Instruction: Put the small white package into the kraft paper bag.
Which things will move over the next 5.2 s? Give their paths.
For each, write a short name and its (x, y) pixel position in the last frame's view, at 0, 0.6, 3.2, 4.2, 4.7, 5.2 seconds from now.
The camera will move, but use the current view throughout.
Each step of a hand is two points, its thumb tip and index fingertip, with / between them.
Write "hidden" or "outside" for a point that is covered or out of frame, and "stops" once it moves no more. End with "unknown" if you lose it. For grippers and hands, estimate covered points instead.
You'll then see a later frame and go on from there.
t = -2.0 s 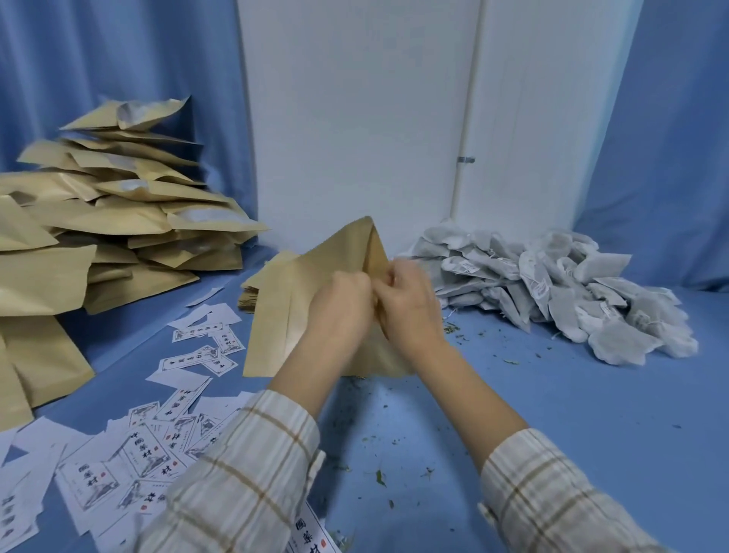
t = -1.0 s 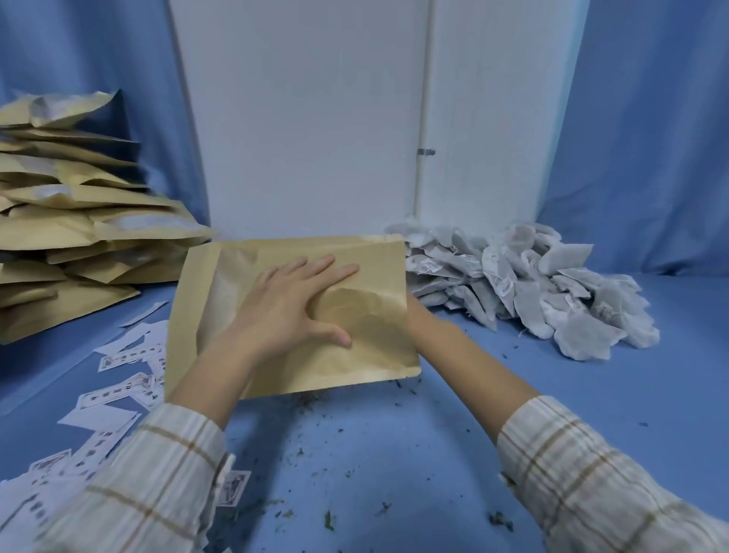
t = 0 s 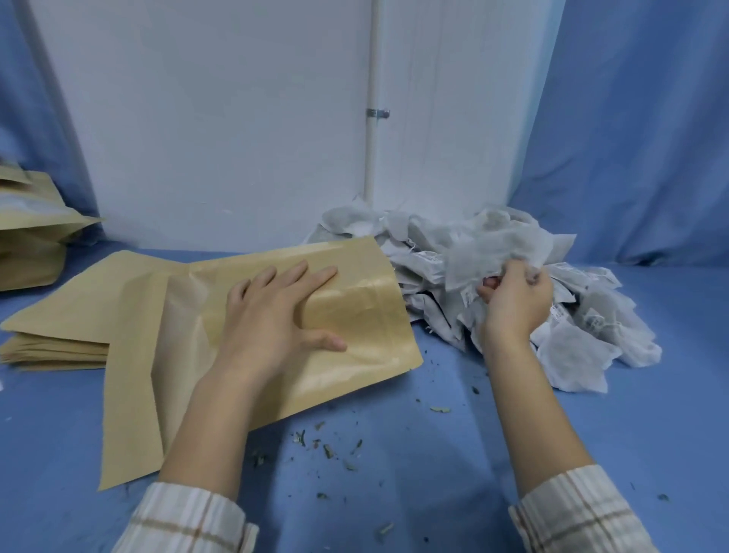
kraft paper bag with window: (256, 348) (258, 345) (287, 339) (230, 333) (251, 327) (285, 324)
small white sachet: (492, 253) (184, 364) hidden hidden hidden hidden
small white sachet: hidden hidden (441, 245) (408, 253) (424, 284) hidden
left hand: (352, 341)/(337, 260) (355, 339)/(338, 262) (362, 345)/(365, 274) (326, 318)/(319, 258) (340, 323)/(328, 254) (351, 336)/(357, 277)
right hand: (508, 263)/(516, 261) (385, 278)/(386, 299) (383, 290)/(386, 300) (420, 264)/(416, 275) (434, 269)/(441, 288) (369, 294)/(362, 296)

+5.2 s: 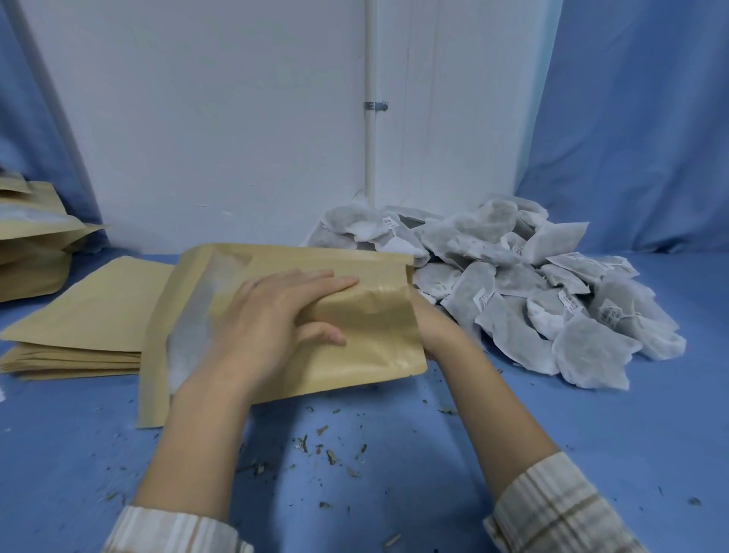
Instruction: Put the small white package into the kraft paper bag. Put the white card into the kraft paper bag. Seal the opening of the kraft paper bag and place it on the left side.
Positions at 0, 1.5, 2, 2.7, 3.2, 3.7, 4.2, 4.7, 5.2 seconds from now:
kraft paper bag with window: (282, 325) (329, 316) (116, 377) outside outside hidden outside hidden hidden
left hand: (349, 335)/(356, 273) (392, 348)/(405, 270) (237, 426)/(272, 278) outside outside outside unknown

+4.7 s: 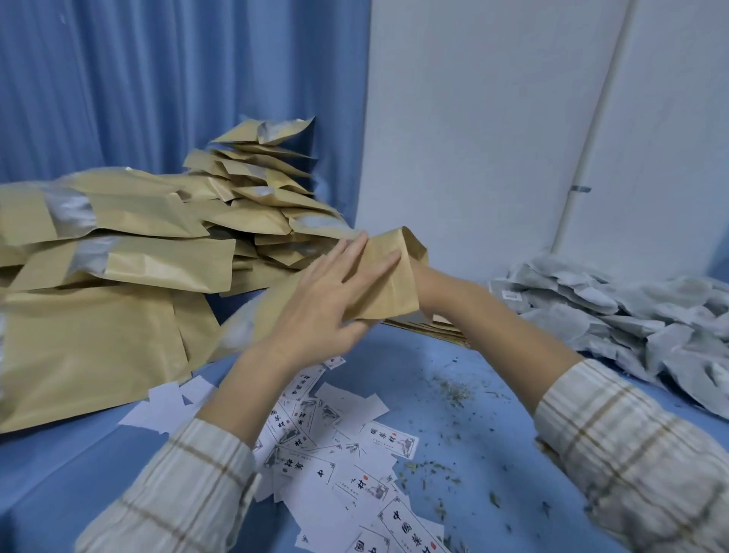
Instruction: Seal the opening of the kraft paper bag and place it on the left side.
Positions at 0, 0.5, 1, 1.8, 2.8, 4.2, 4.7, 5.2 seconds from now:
kraft paper bag with window: (319, 296) (396, 275) (447, 286) (496, 327) (525, 322) (509, 303) (480, 307) (461, 304)
left hand: (377, 311)/(393, 240) (383, 209)/(394, 225) (390, 202)/(403, 202) (459, 204)/(451, 202) (463, 214)/(466, 221) (481, 203)/(453, 224) (433, 253)/(421, 239) (397, 281)/(416, 298)
right hand: (372, 284)/(372, 278) (410, 199)/(408, 221) (498, 210)/(509, 207) (456, 224)/(467, 224) (481, 229)/(495, 224) (491, 224)/(499, 213) (534, 274)/(530, 253) (496, 316)/(484, 308)

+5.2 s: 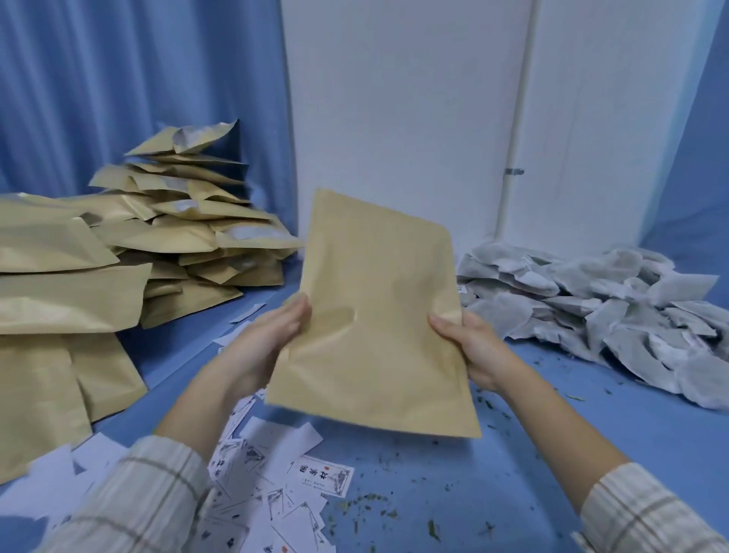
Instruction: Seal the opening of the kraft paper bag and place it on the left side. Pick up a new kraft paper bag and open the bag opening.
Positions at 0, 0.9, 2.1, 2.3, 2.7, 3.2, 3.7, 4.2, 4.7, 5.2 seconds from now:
kraft paper bag with window: (376, 317) outside hidden hidden hidden hidden hidden hidden hidden hidden
kraft paper bag with window: hidden (349, 295) (344, 225) (307, 278) (312, 345) (306, 359) (315, 361) (299, 358) (366, 321) (363, 328)
left hand: (306, 298)/(333, 313) (233, 296)/(242, 290) (296, 295)/(308, 236) (264, 326)/(298, 266) (323, 405)/(330, 330) (353, 287)/(358, 305) (339, 310)/(343, 336) (369, 314)/(375, 317) (461, 318)/(446, 308) (423, 346)/(425, 281)
right hand: (426, 319)/(415, 311) (211, 261)/(207, 274) (373, 255)/(352, 261) (389, 255)/(378, 261) (379, 313)/(382, 315) (356, 315)/(350, 322) (385, 315)/(394, 329) (395, 335)/(394, 348) (418, 309)/(409, 300) (460, 313)/(451, 317)

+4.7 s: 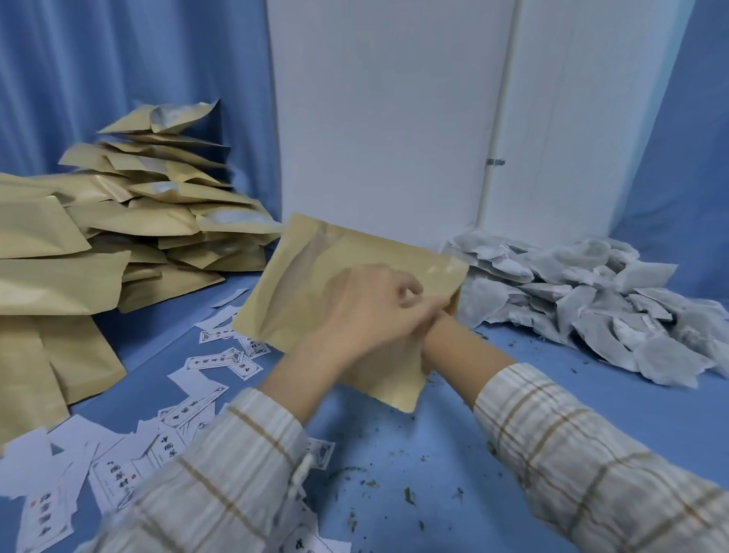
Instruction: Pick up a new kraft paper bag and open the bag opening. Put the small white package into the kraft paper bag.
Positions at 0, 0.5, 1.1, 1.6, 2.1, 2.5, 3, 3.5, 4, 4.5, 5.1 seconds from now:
kraft paper bag with window: (347, 302) (345, 310) (363, 314) (385, 307) (396, 322) (397, 318) (389, 318) (385, 319) (428, 320) (422, 322) (424, 314)
small white sachet: (481, 300) (481, 300) (471, 303) (424, 318) (362, 336) (364, 333) (357, 327) (353, 329) (383, 328) (388, 327) (387, 321)
small white sachet: hidden hidden hidden hidden hidden hidden (548, 287) (548, 287) (548, 287) (551, 290) (530, 287)
left hand: (438, 297)/(424, 289) (403, 327)/(406, 265) (414, 327)/(407, 273) (432, 317)/(426, 265) (454, 325)/(442, 274) (452, 322)/(440, 270) (443, 318)/(434, 269) (440, 318)/(429, 270) (477, 330)/(476, 282) (480, 324)/(473, 276) (476, 317)/(469, 270)
right hand: (398, 291)/(390, 283) (438, 297)/(430, 300) (478, 294)/(501, 284) (443, 303)/(438, 302) (529, 326)/(521, 308) (503, 277)/(512, 274) (479, 288)/(477, 295) (535, 283)/(537, 299) (483, 304)/(478, 309) (559, 297)/(576, 279) (545, 276)/(548, 271)

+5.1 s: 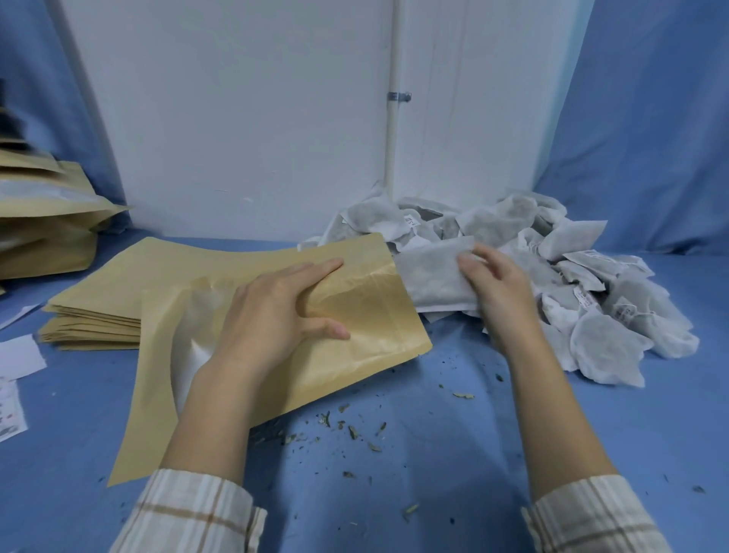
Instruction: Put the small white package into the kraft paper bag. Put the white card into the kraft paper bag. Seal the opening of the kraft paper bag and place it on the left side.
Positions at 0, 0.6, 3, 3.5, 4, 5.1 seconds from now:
kraft paper bag with window: (268, 344) (250, 356) outside outside outside outside
small white sachet: (191, 371) (178, 381) hidden hidden hidden hidden
left hand: (356, 336)/(347, 257) (343, 341)/(335, 265) outside outside outside unknown
right hand: (457, 255)/(461, 247) (418, 304)/(410, 288) unknown

